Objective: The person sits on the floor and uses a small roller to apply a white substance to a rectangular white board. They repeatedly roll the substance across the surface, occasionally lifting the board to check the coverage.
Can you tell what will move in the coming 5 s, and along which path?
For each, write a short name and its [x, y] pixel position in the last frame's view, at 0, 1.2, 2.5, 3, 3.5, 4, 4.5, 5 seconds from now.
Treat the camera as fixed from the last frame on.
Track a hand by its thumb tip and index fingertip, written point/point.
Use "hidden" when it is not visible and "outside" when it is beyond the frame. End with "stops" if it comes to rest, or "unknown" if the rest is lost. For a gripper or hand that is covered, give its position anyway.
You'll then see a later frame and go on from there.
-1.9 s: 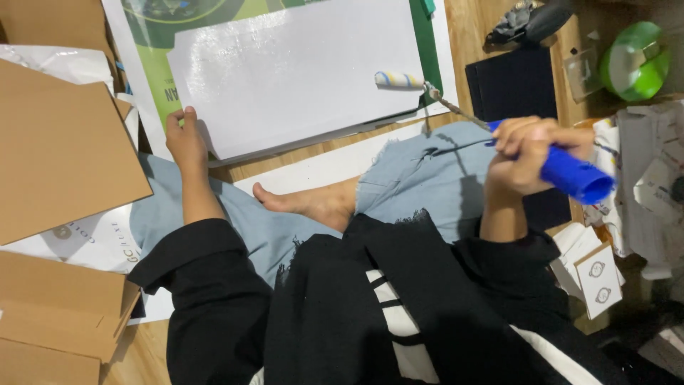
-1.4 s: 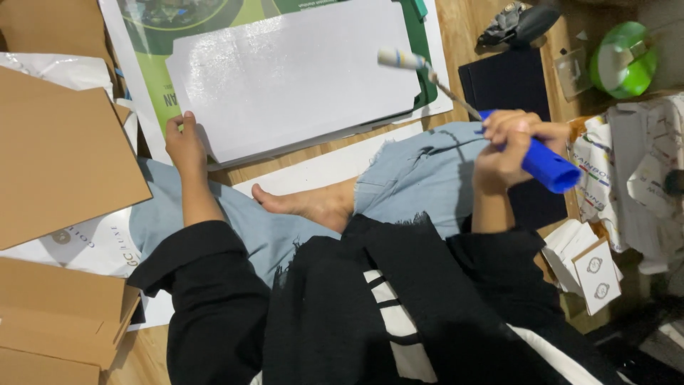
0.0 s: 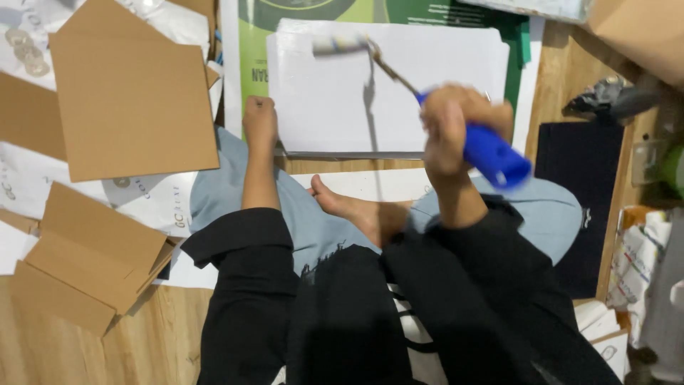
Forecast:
small paint roller with blue handle: [425, 101] [561, 174] [659, 91] [612, 85] [616, 77] [614, 65] [609, 59] [629, 29]
white sheet with notched corners: [387, 90] [387, 90] [387, 90] [403, 85] outside outside outside outside
left hand: [265, 103]/[269, 106] [271, 111]/[263, 106] [261, 110]/[258, 106] [285, 78]/[278, 58] outside unknown
right hand: [444, 110]/[454, 118] [664, 163]/[630, 160] outside/[679, 143] [647, 108]/[611, 101] [641, 97]/[611, 94] [639, 84]/[607, 86] [638, 85]/[603, 83] [612, 65]/[634, 52]

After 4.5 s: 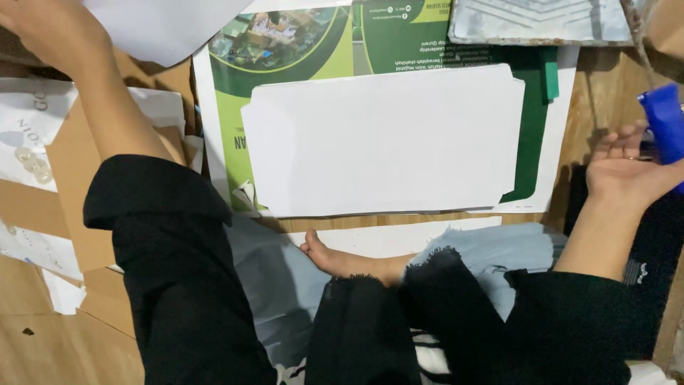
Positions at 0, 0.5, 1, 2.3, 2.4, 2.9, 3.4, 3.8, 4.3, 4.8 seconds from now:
small paint roller with blue handle: [659, 103] [650, 121] [587, 5] outside [655, 216] [554, 137] [594, 253] [423, 174] [368, 100] hidden
white sheet with notched corners: [160, 21] [147, 65] stops
left hand: outside [303, 175]/[270, 145] [322, 181]/[287, 145] [322, 175]/[290, 140] [319, 173]/[290, 139] [313, 173]/[289, 144] [297, 172]/[284, 149] [276, 182]/[241, 156] [279, 185]/[238, 166] [284, 180]/[242, 155]
right hand: outside/[652, 129] [626, 164]/[658, 151] [570, 24]/[581, 9] outside [652, 248]/[680, 248] [528, 163]/[535, 159] outside [476, 135]/[478, 157] [453, 47]/[434, 67] unknown

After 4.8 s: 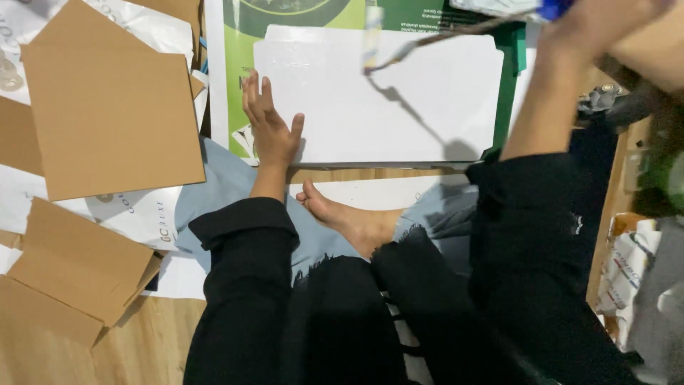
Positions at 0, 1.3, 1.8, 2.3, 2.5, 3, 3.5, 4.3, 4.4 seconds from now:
small paint roller with blue handle: hidden [592, 198] [576, 171] [595, 141] [587, 160] [587, 192] [563, 194] [425, 119] [457, 120]
left hand: [303, 113]/[266, 79] [299, 111]/[269, 77] [300, 107]/[273, 76] [300, 106]/[273, 75] [300, 107]/[273, 75] [299, 105]/[273, 73] [246, 90]/[232, 80] [254, 97]/[245, 100] [249, 96]/[244, 99]

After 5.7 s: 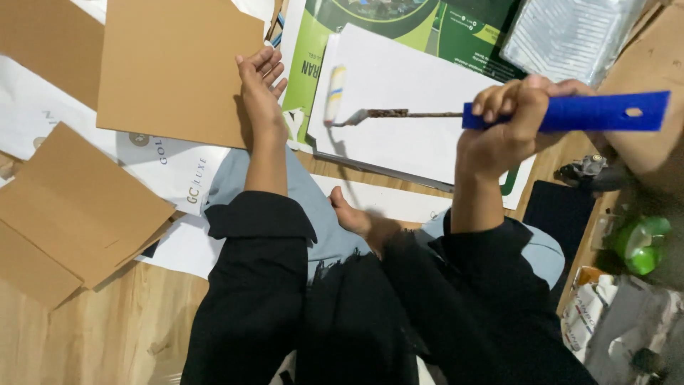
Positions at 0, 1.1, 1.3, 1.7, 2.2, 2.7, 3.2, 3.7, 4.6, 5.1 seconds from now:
small paint roller with blue handle: [471, 115] [477, 178] [478, 185] [455, 191] [516, 220] [575, 208] [535, 202] [544, 210] [540, 194] [592, 216]
white sheet with notched corners: [411, 112] [411, 112] [411, 112] [411, 112] [411, 112] [411, 112] [411, 112] [411, 112] [434, 120] [422, 117]
left hand: [240, 60]/[271, 48] [291, 68]/[301, 82] [287, 72]/[297, 87] [272, 74]/[291, 89] [289, 79]/[295, 89] [326, 88]/[320, 84] [315, 96]/[301, 81] [325, 94]/[306, 72] [342, 105]/[336, 92] [308, 108]/[314, 98]
right hand: [522, 83]/[543, 95] [529, 155]/[542, 167] [523, 169]/[517, 187] [500, 173]/[507, 181] [567, 210]/[561, 222] [627, 196]/[636, 209] [577, 189]/[595, 202] [588, 201]/[618, 217] [587, 178]/[582, 194] [643, 203]/[642, 212]

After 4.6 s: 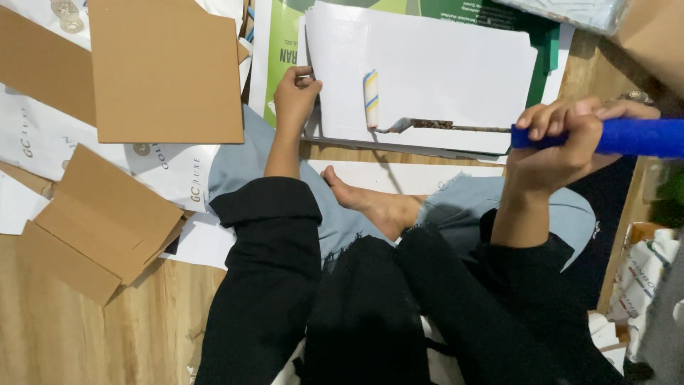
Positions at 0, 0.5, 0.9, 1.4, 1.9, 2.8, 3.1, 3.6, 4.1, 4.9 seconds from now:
small paint roller with blue handle: [519, 136] [595, 154] [622, 166] [622, 50] [618, 6] [674, 175] [561, 153] [565, 170] [683, 194] outside
white sheet with notched corners: [419, 81] [409, 81] [404, 81] [399, 84] [400, 86] [400, 81] [401, 78] [399, 74] [393, 80] [393, 80]
left hand: [316, 82]/[310, 71] [288, 93]/[294, 82] [285, 92]/[289, 82] [286, 94]/[287, 84] [289, 94]/[290, 85] [288, 92]/[288, 80] [287, 90]/[289, 79] [284, 91]/[288, 80] [282, 92]/[285, 83] [281, 92]/[283, 84]
right hand: [569, 109]/[566, 128] [655, 127]/[653, 139] outside [629, 63]/[640, 55] [599, 4]/outside outside [631, 130]/[649, 135] [633, 152]/[646, 166] outside outside

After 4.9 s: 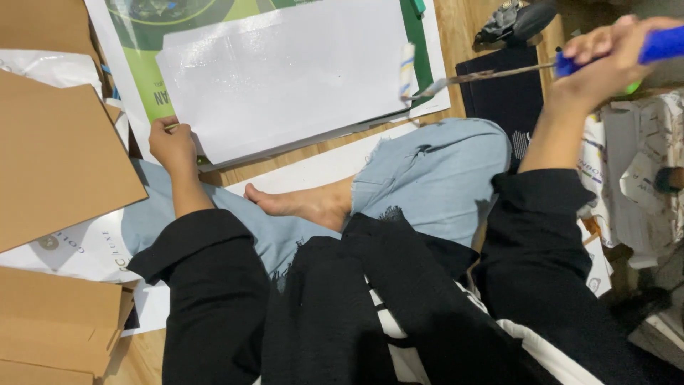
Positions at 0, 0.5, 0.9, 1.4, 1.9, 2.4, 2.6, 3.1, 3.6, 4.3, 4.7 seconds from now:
small paint roller with blue handle: [563, 64] [380, 54] [533, 45] [515, 52] [525, 101] [460, 58] [459, 21] [507, 81] [490, 38] [540, 140] [490, 94]
right hand: [639, 20]/[617, 45] [416, 9]/[431, 11] outside/[564, 19] [558, 6]/[562, 19] [572, 87]/[612, 81] [476, 54]/[485, 69] [476, 21]/[484, 31] [547, 70]/[548, 88] [519, 37]/[530, 45] [593, 133]/[589, 150] [517, 82]/[556, 69]

